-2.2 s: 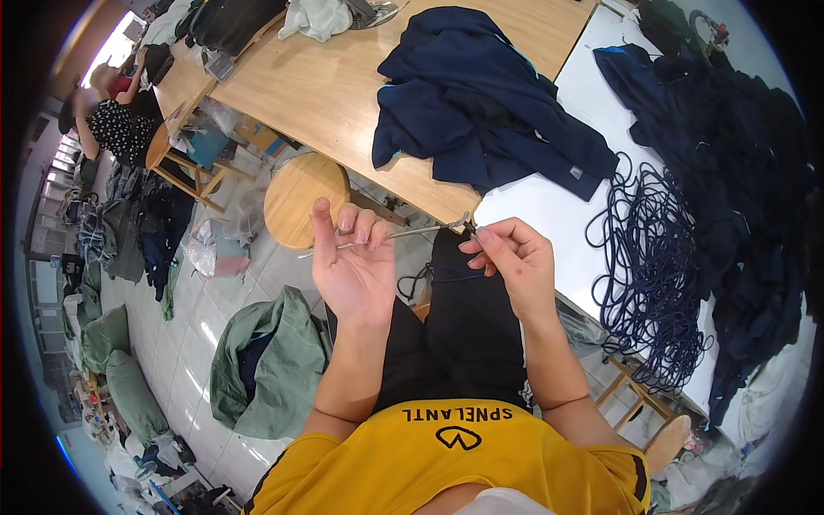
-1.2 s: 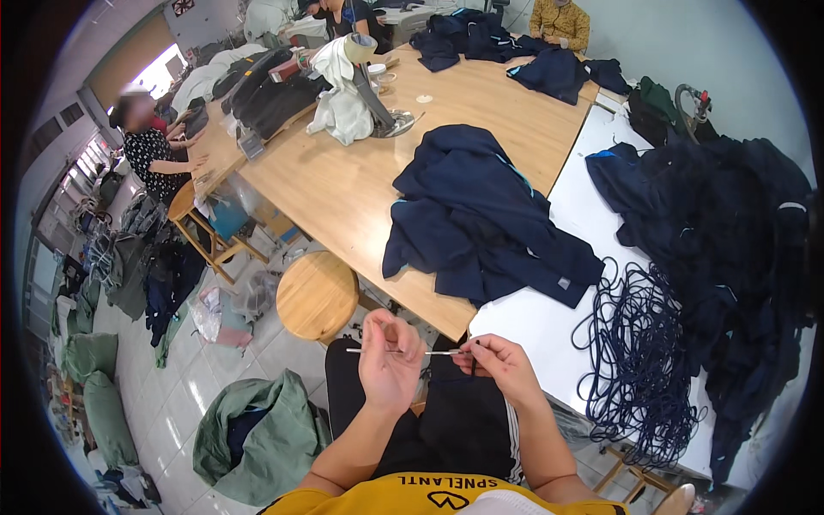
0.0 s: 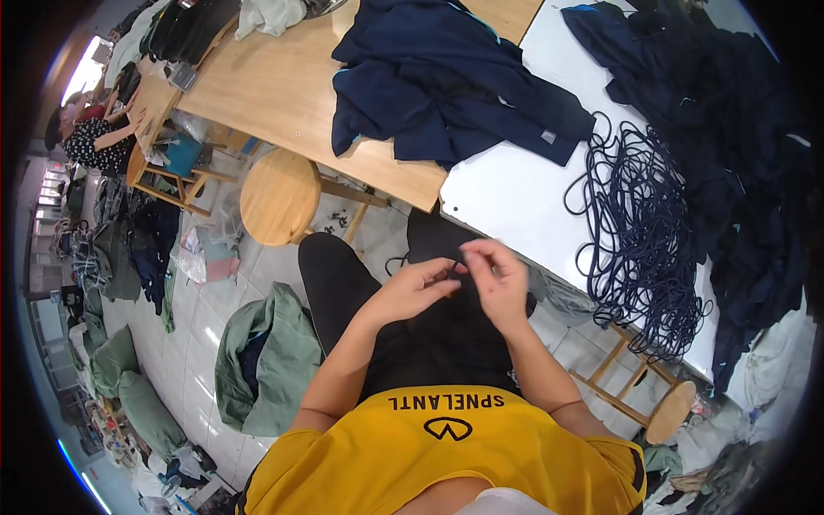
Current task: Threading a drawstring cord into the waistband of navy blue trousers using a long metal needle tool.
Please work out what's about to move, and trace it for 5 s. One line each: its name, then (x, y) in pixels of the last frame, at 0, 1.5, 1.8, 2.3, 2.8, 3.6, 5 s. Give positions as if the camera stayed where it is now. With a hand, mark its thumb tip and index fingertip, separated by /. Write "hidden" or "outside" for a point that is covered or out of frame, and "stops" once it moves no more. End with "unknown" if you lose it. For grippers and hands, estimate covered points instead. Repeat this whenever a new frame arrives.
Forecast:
long metal needle: hidden (380, 225) (380, 227) (384, 236) (405, 251) (658, 254) (646, 148)
navy drawstring cord: (457, 269) (486, 226) (484, 230) (477, 232) (499, 237) (548, 281) (388, 270)
navy trousers with light blue stripe: (438, 77) (438, 77) (438, 77) (438, 77) (438, 77) (432, 78) (462, 185)
left hand: (451, 280)/(458, 266) (305, 203)/(320, 161) (305, 206)/(319, 164) (319, 214)/(332, 167) (349, 227)/(378, 189) (425, 68)/(421, 59) (367, 127)/(354, 113)
right hand: (475, 254)/(470, 248) (494, 234)/(497, 228) (492, 234)/(493, 232) (492, 223)/(478, 238) (529, 201)/(510, 206) (650, 268)/(635, 266) (600, 157)/(610, 162)

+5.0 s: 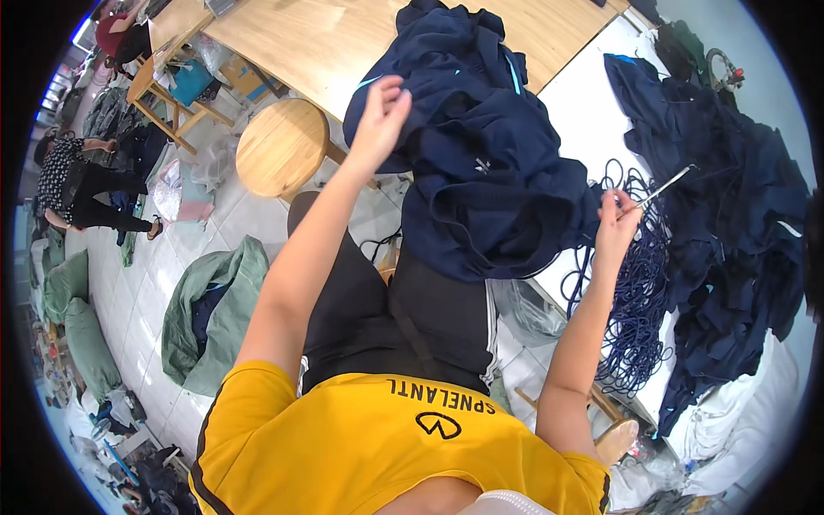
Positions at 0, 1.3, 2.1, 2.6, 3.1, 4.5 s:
long metal needle: (653, 196) (616, 165) (594, 208) (618, 257) (640, 262) (550, 170)
navy drawstring cord: (381, 245) (387, 248) (470, 272) (523, 287) (547, 281) (525, 274)
navy trousers with light blue stripe: (483, 180) (474, 184) (494, 181) (465, 113) (455, 43) (461, 168)
left hand: (410, 97)/(399, 81) (412, 126)/(429, 163) (419, 195)/(471, 214) (474, 47)/(457, 54) (615, 40)/outside (403, 100)/(422, 140)
right hand: (610, 192)/(617, 199) (583, 191)/(583, 180) (549, 252)/(564, 238) (582, 279)/(584, 283) (626, 271)/(611, 278) (561, 182)/(554, 177)

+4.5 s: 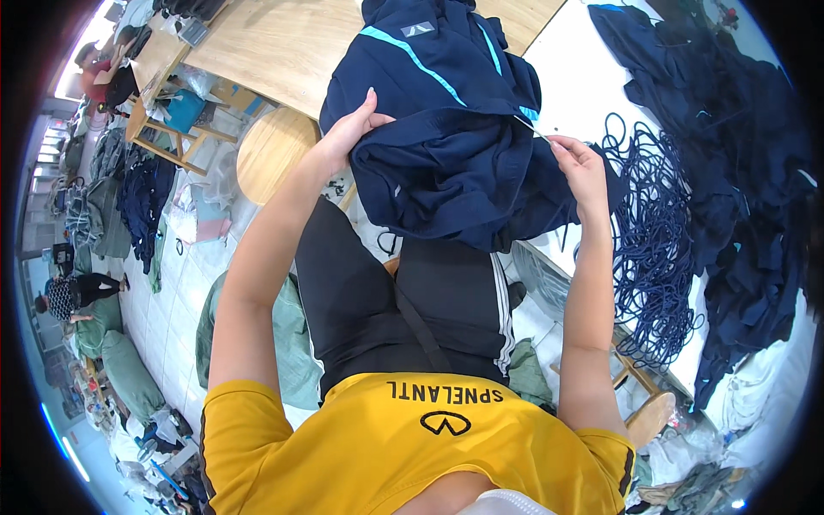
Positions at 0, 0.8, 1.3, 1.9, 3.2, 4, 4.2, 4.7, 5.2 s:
long metal needle: (542, 135) (530, 135) (515, 172) (567, 241) (557, 182) (499, 253) (493, 252) hidden hidden
navy trousers with light blue stripe: (444, 148) (448, 152) (435, 160) (430, 161) (453, 184) (441, 182) (438, 182) (419, 160) (422, 151)
left hand: (373, 91)/(403, 127) (338, 71)/(403, 62) (357, 151)/(356, 132) (304, 180)/(322, 166) (415, 163)/(426, 176) (449, 227)/(451, 222) (443, 236)/(447, 230) (478, 290)/(482, 275) (454, 284)/(449, 268)
right hand: (555, 146)/(548, 142) (544, 165)/(536, 156) (503, 196)/(509, 196) (579, 209)/(568, 198) (586, 216)/(569, 209) (526, 269)/(521, 257) (519, 265)/(514, 257) (440, 314)/(448, 214) (461, 286)/(452, 261)

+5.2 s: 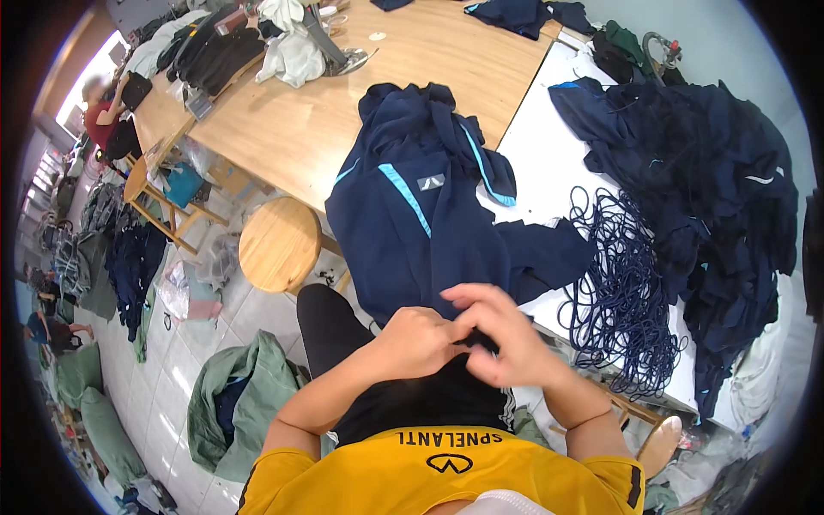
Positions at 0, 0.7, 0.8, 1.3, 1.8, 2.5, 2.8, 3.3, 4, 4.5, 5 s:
navy trousers with light blue stripe: (431, 245) (446, 245) (445, 246) (442, 253) (454, 255) (454, 275) (438, 258) (464, 245) (500, 274) (457, 275) (478, 293)
left hand: (463, 351)/(458, 338) (428, 292)/(431, 280) (438, 290)/(439, 281) (480, 329)/(454, 318) (398, 213)/(386, 213) (463, 317)/(435, 310) (476, 307)/(468, 305) (370, 155)/(361, 164) (492, 289)/(481, 279) (402, 265)/(402, 250) (484, 330)/(481, 313)
right hand: (472, 349)/(465, 328) (560, 319)/(583, 336) (548, 326)/(567, 318) (521, 335)/(526, 303) (557, 287)/(546, 270) (528, 283)/(535, 277) (472, 327)/(488, 259) (568, 321)/(544, 293) (577, 275)/(585, 269) (551, 315)/(551, 264) (546, 313)/(553, 303)

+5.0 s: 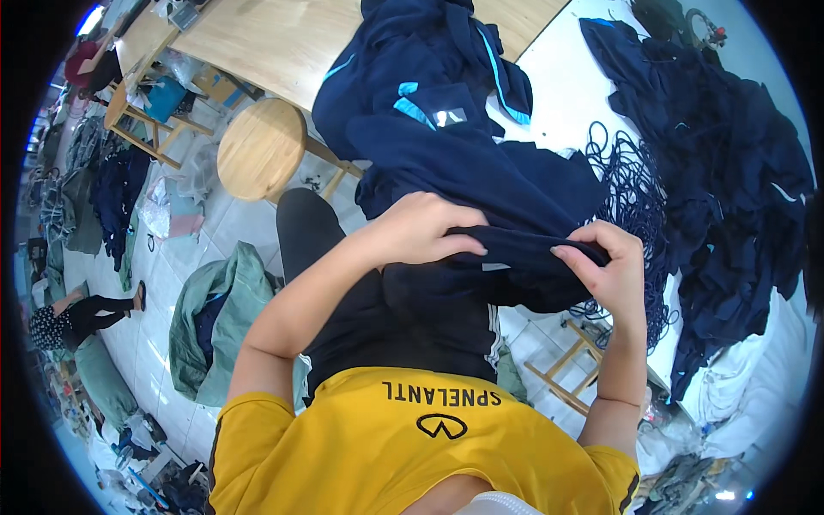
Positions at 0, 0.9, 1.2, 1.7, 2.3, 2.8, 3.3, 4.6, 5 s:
navy trousers with light blue stripe: (483, 212) (481, 195) (474, 179) (504, 217) (473, 197) (487, 206) (487, 230) (448, 214) (445, 230)
left hand: (485, 257)/(483, 237) (393, 235)/(404, 220) (522, 237)/(542, 227) (468, 277)/(479, 263) (497, 296)/(490, 279) (408, 145)/(434, 140) (462, 293)/(470, 277) (479, 315)/(467, 296) (421, 220)/(432, 267)
right hand: (558, 252)/(568, 241) (581, 265)/(600, 215) (562, 271)/(582, 231) (605, 269)/(629, 269) (510, 295)/(518, 221) (527, 318)/(620, 206) (591, 270)/(610, 268) (471, 336)/(475, 239) (507, 283)/(514, 281)

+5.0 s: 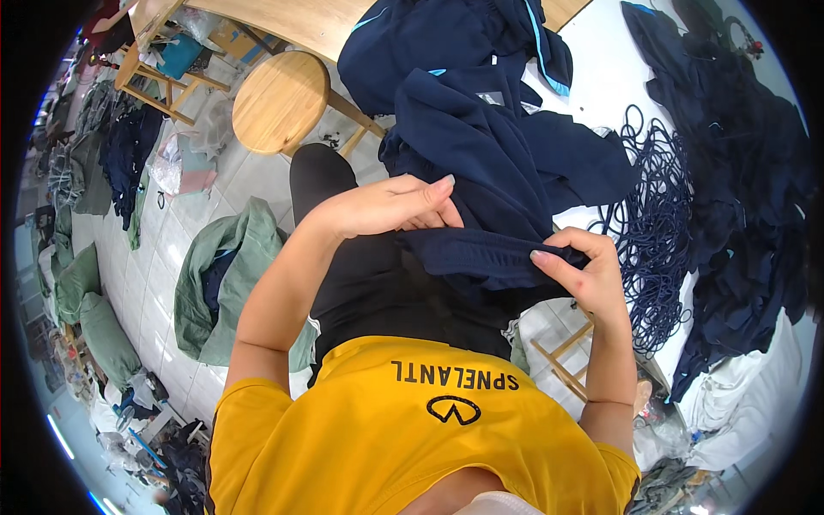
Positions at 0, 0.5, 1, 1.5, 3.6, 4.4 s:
long metal needle: hidden hidden (491, 181) (213, 125) hidden (365, 185)
navy trousers with light blue stripe: (476, 193) (472, 171) (483, 170) (483, 122) (664, 63) (713, 101)
left hand: (454, 179)/(459, 232) (504, 249)/(504, 248) (461, 170)/(488, 160) (138, 170)/(180, 140) (390, 149)/(408, 147) (373, 162)/(398, 164)
right hand: (538, 256)/(544, 255) (536, 252)/(538, 230) (543, 217)/(535, 211) (647, 145)/(691, 110) unknown

